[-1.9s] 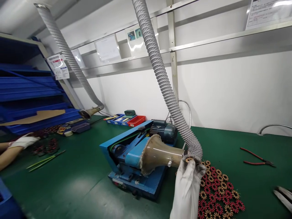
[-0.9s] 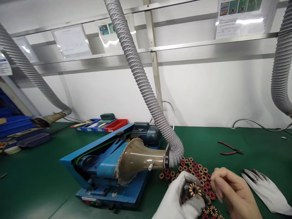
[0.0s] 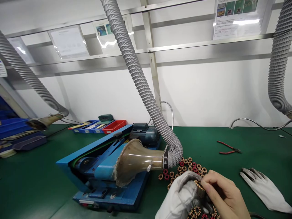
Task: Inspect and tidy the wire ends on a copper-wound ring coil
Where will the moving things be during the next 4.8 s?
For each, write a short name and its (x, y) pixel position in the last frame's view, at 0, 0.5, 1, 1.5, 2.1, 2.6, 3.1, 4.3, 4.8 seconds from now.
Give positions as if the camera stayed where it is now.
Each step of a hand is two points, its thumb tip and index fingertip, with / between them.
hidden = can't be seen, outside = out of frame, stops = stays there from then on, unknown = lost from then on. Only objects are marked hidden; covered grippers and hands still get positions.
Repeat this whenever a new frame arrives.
left hand: (196, 182)/(201, 180) (195, 183)/(200, 178) (195, 180)/(202, 179) (196, 183)/(201, 177) (195, 184)/(199, 177) (200, 187)/(203, 183) (198, 189)/(202, 182) (198, 192)/(203, 182) (206, 204)/(201, 181)
right hand: (203, 180)/(203, 196) (201, 180)/(201, 197) (200, 179)/(201, 194) (203, 176)/(203, 192) (203, 174)/(202, 189) (207, 179)/(202, 181) (202, 183)/(202, 198) (208, 176)/(208, 181) (206, 187)/(207, 204)

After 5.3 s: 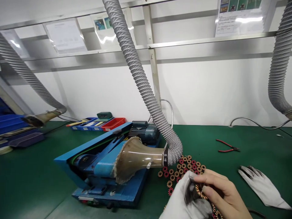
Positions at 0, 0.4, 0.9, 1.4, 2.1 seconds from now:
copper-wound ring coil: (199, 192) (200, 190) (203, 189) (202, 185) (202, 188)
left hand: (192, 174)/(203, 181) (207, 205)/(201, 184) (201, 186)/(202, 182) stops
right hand: (202, 186)/(193, 183) (211, 182)/(209, 192) (205, 183)/(206, 198) (206, 184)/(205, 195) (206, 182)/(205, 195)

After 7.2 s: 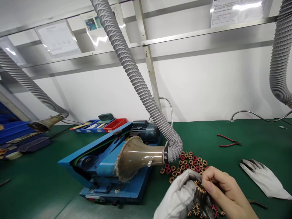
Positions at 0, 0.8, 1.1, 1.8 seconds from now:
copper-wound ring coil: (200, 187) (195, 186) (186, 183) (202, 191)
left hand: (196, 183)/(203, 183) (195, 189)/(203, 178) (187, 196)/(193, 179) unknown
right hand: (203, 177)/(204, 196) (204, 179)/(204, 193) (202, 189)/(208, 202) (210, 187)/(203, 180)

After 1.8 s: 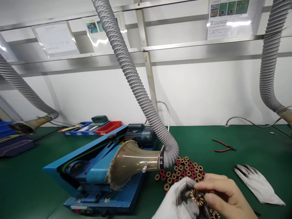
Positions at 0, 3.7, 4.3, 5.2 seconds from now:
copper-wound ring coil: (197, 197) (177, 197) (177, 198) (177, 200)
right hand: (205, 192)/(198, 185) (195, 193)/(189, 197) (198, 182)/(202, 204) (197, 187)/(195, 194)

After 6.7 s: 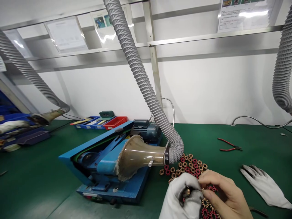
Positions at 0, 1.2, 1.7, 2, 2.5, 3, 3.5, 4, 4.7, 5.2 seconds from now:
copper-wound ring coil: (187, 193) (187, 196) (191, 187) (193, 181) (188, 184) (193, 178) (194, 182) (186, 189) (189, 180) (197, 174)
left hand: (190, 193)/(196, 199) (197, 196)/(202, 202) (190, 180)/(196, 178) (189, 176)/(193, 173) (170, 169)/(173, 172) (192, 181)/(195, 184) (201, 196)/(201, 182) (173, 164)/(178, 166) (165, 163)/(168, 164) (194, 186)/(193, 170)
right hand: (202, 189)/(198, 188) (226, 172)/(225, 186) (195, 187)/(195, 177) (195, 183)/(192, 173) (193, 182)/(188, 175) (195, 183)/(192, 172) (196, 183)/(197, 174) (191, 195)/(188, 184) (192, 178)/(189, 172) (201, 172)/(195, 165)

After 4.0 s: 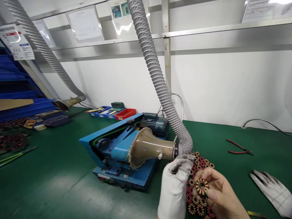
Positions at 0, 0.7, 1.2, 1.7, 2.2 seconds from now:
copper-wound ring coil: (202, 187) (204, 178) (212, 173) (202, 180) hidden
left hand: (189, 160)/(192, 163) (180, 158)/(182, 160) (209, 185)/(210, 169) (182, 158)/(182, 161) (201, 186)/(212, 180)
right hand: (209, 193)/(203, 182) (209, 177)/(203, 170) (217, 172)/(208, 164) (205, 174)/(205, 173) (198, 186)/(200, 165)

